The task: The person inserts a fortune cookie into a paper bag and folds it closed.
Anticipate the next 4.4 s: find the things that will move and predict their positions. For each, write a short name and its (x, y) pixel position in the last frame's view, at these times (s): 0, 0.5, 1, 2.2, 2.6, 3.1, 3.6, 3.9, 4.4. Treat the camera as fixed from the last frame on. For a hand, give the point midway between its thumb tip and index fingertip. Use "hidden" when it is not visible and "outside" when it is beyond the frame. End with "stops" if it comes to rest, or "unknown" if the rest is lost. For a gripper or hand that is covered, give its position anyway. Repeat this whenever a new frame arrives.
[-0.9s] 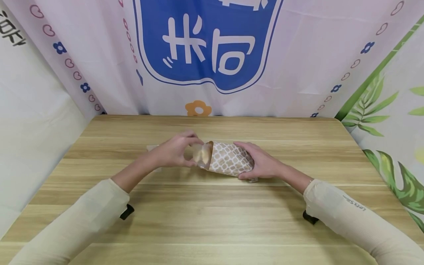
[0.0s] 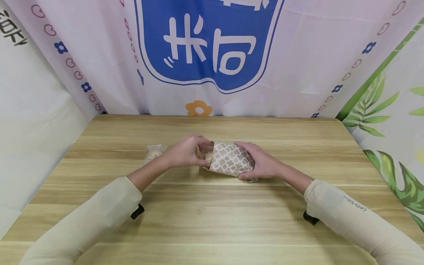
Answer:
left hand: (205, 156) (203, 155) (205, 158) (204, 157) (206, 156) (197, 150) (183, 148) (178, 147) (164, 144)

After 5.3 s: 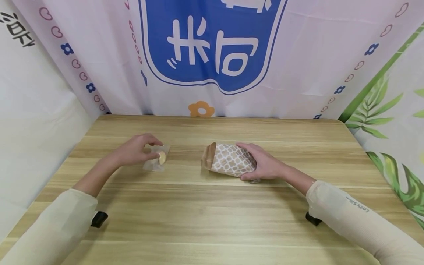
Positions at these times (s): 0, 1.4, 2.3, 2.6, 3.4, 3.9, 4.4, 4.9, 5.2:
fortune cookie in clear wrapper: (159, 158) (161, 157) (161, 156) (164, 156) (172, 156) (178, 155) (183, 154) (188, 154) (192, 153)
left hand: (156, 151) (157, 156) (156, 158) (158, 156) (166, 155) (172, 155) (176, 154) (181, 154) (183, 153)

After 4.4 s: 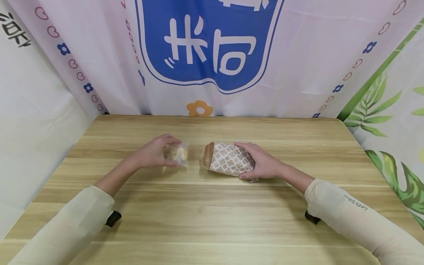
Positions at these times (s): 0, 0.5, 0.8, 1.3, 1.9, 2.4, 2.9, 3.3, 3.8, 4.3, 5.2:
fortune cookie in clear wrapper: (180, 154) (185, 154) (189, 153) (194, 152) (197, 152) (200, 152) (199, 154) (199, 156) (200, 156) (201, 155) (207, 156)
left hand: (174, 154) (179, 154) (181, 153) (186, 152) (190, 152) (193, 152) (194, 155) (194, 155) (192, 156) (193, 156) (200, 156)

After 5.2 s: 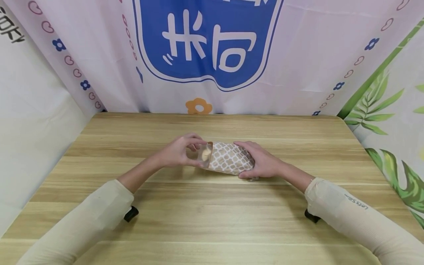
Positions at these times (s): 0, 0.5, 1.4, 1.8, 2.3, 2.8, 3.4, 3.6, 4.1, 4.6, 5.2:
left hand: (199, 155) (201, 156) (197, 153) (197, 153) (200, 154) (206, 155) (200, 153) (201, 153) (205, 154) stops

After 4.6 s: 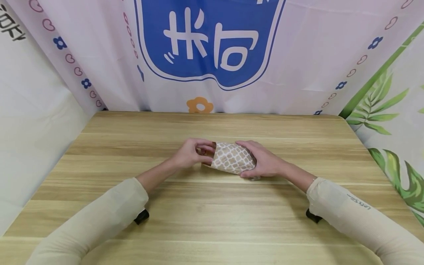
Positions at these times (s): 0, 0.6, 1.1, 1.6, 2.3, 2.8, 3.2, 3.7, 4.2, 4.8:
brown and white patterned paper bag: (230, 158) (229, 158) (228, 157) (226, 159) (225, 161) (222, 159) (221, 155) (220, 149) stops
left hand: (208, 153) (206, 154) (191, 148) (183, 150) (193, 153) (208, 149) (206, 145) (204, 138) (205, 136) (207, 142)
right hand: (232, 158) (232, 158) (230, 158) (228, 158) (230, 150) (226, 149) (224, 144) (225, 139) (226, 139) (225, 145)

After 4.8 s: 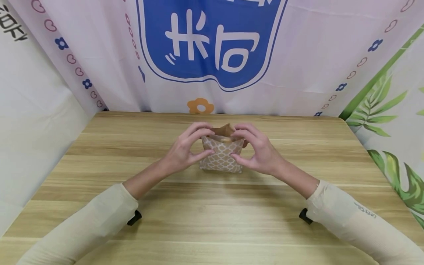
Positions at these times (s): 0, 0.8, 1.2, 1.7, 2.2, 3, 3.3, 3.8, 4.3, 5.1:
brown and white patterned paper bag: (222, 152) (222, 153) (222, 153) (222, 155) (222, 157) (222, 162) (222, 163) (220, 163) (220, 165) (222, 169)
left hand: (208, 143) (209, 148) (209, 144) (214, 136) (215, 139) (214, 141) (214, 141) (213, 141) (213, 142) (210, 147)
right hand: (226, 146) (224, 150) (224, 140) (222, 136) (223, 137) (224, 137) (224, 137) (224, 145) (225, 144) (228, 145)

